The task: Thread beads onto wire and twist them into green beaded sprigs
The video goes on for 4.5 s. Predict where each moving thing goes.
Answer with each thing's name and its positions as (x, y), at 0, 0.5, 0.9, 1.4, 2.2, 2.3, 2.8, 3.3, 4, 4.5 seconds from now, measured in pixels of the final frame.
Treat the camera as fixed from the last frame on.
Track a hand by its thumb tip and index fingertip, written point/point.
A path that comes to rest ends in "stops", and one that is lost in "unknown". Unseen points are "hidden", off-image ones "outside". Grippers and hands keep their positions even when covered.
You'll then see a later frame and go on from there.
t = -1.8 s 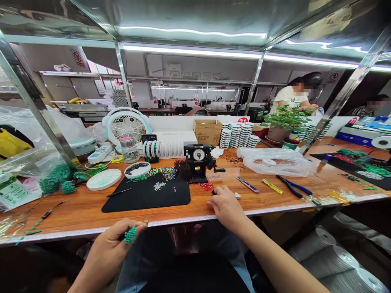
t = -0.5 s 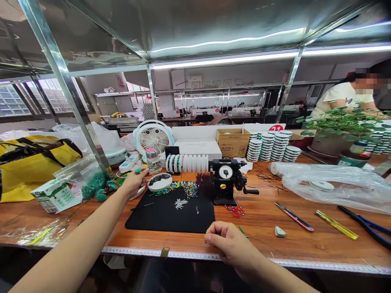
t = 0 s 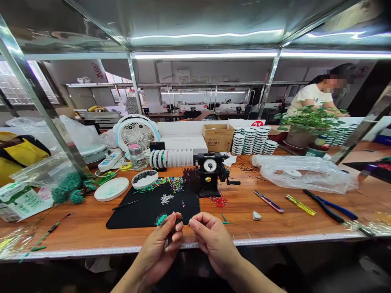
green beaded sprig: (162, 220) (161, 226) (161, 228) (169, 227) (177, 224) (176, 224) (175, 224) (175, 222) (181, 224) (180, 225)
left hand: (178, 218)/(180, 217) (174, 218)/(180, 220) (175, 219)/(182, 220) (187, 221)/(191, 219) (189, 226)/(189, 235) (190, 225)/(191, 230) (192, 226)/(194, 227) (190, 228)/(185, 236) (189, 227)/(186, 236) (186, 225)/(185, 238)
right hand: (191, 220)/(193, 227) (185, 233)/(185, 242) (185, 232)/(185, 242) (189, 222)/(189, 238) (200, 216)/(197, 223) (198, 218)/(194, 225) (196, 221)/(191, 226) (194, 227)/(191, 233) (192, 223)/(188, 230) (192, 224)/(189, 231)

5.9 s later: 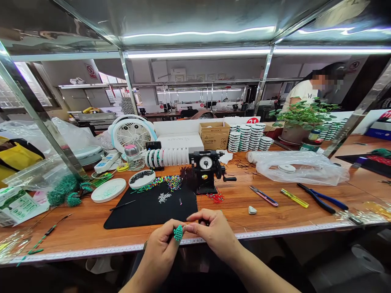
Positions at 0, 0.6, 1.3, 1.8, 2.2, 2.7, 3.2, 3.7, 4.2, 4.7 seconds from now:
green beaded sprig: (178, 234) (91, 205) (96, 209) stops
pink and purple thread snips: (264, 196) (264, 196) (264, 196) (264, 196) (264, 196) (259, 188) (186, 250) (242, 219) (276, 200) (276, 200)
thin green and black needle tool: hidden (209, 228) (210, 236) (210, 243) (220, 231) (231, 218) stops
left hand: (185, 230)/(187, 238) (97, 209)/(96, 212) (150, 220)/(149, 221) (192, 226)/(188, 234) (175, 212)/(173, 214) (167, 218)/(168, 214) (166, 227)/(163, 234) (168, 228)/(166, 234) (176, 227)/(176, 227) (114, 180)/(114, 183)
right hand: (185, 226)/(187, 225) (195, 228)/(201, 238) (200, 218)/(199, 224) (208, 242)/(205, 248) (225, 214)/(222, 219) (265, 190)/(264, 195) (190, 236)/(181, 268) (210, 217)/(209, 238) (203, 232)/(199, 207) (194, 225)/(197, 234)

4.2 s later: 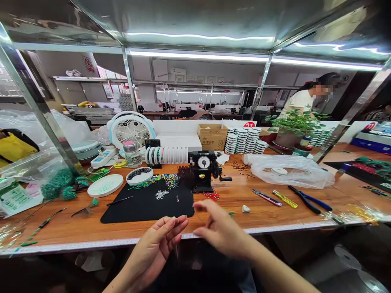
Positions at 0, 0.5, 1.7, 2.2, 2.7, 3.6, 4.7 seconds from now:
thin green and black needle tool: (231, 213) (231, 213) hidden (179, 257) (172, 273) (231, 202) (237, 215)
left hand: (175, 221)/(175, 222) (114, 175)/(113, 178) (182, 206)/(182, 214) (162, 226)/(160, 239) (159, 237)/(158, 250) (175, 235)/(168, 249) (188, 233)/(184, 248)
right hand: (200, 228)/(197, 204) (192, 221)/(194, 230) (217, 214)/(213, 219) (183, 271)/(194, 291) outside (228, 209)/(229, 214) (196, 238)/(193, 246)

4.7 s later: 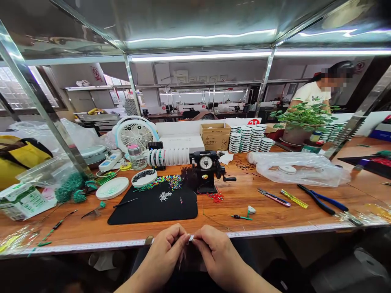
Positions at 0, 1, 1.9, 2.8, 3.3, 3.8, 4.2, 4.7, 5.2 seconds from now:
slim yellow lighter: (294, 199) (294, 199) (294, 199) (289, 189) (259, 178) (259, 183) (251, 186) (250, 186) (280, 175)
left hand: (190, 234)/(187, 249) (196, 222)/(193, 229) (194, 238)/(193, 245) (229, 190)/(229, 191) (238, 185)/(237, 184) (238, 180)/(237, 185) (240, 179)/(238, 182) (240, 179)/(238, 183) (234, 182)/(232, 188)
right hand: (198, 239)/(195, 247) (193, 214)/(192, 221) (185, 230)/(186, 237) (292, 191)/(290, 188) (238, 187)/(235, 189) (252, 173)/(241, 187) (245, 177)/(239, 190) (244, 178)/(239, 190) (271, 178)/(268, 181)

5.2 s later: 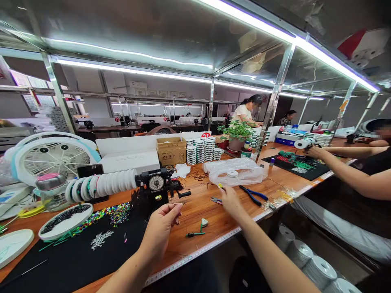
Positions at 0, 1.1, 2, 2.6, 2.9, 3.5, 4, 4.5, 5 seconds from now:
slim yellow lighter: (221, 186) (235, 203) stops
thin dark wire: hidden (153, 256) (128, 270) (126, 273) (127, 272) (138, 263) (130, 272) hidden hidden
left hand: (182, 204)/(182, 211) (169, 273)/(175, 282) (135, 272)/outside (115, 273)/(125, 268) (122, 277)/(132, 268) (117, 277)/(115, 275) (127, 272)/(131, 281) (135, 282)/outside (118, 277)/(124, 275)
right hand: (219, 189)/(217, 192) (148, 231)/(151, 236) (126, 265)/(124, 274) (126, 272)/(135, 274) (130, 265)/(143, 262) (140, 247)/(145, 253) (133, 267)/(136, 271) (123, 277)/(129, 282) (128, 276)/(132, 285)

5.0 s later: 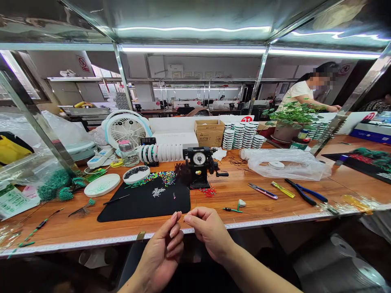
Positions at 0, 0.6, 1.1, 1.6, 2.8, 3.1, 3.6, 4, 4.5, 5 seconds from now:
thin dark wire: hidden hidden hidden hidden (181, 210) (163, 218) (167, 223) (170, 218) (176, 214) (195, 208)
left hand: (176, 215)/(180, 215) (176, 216)/(178, 219) (177, 216)/(178, 222) (178, 215)/(178, 222) (192, 214)/(189, 198) (189, 215)/(190, 218) (192, 209)/(193, 212) (197, 205)/(197, 209) (204, 205)/(202, 209) (177, 194)/(180, 195)
right hand: (185, 216)/(187, 223) (184, 223)/(183, 231) (185, 222)/(184, 230) (185, 223)/(184, 231) (193, 212)/(193, 220) (191, 211)/(193, 218) (196, 207)/(198, 215) (201, 207)/(203, 214) (201, 206)/(202, 211) (204, 211)/(207, 219)

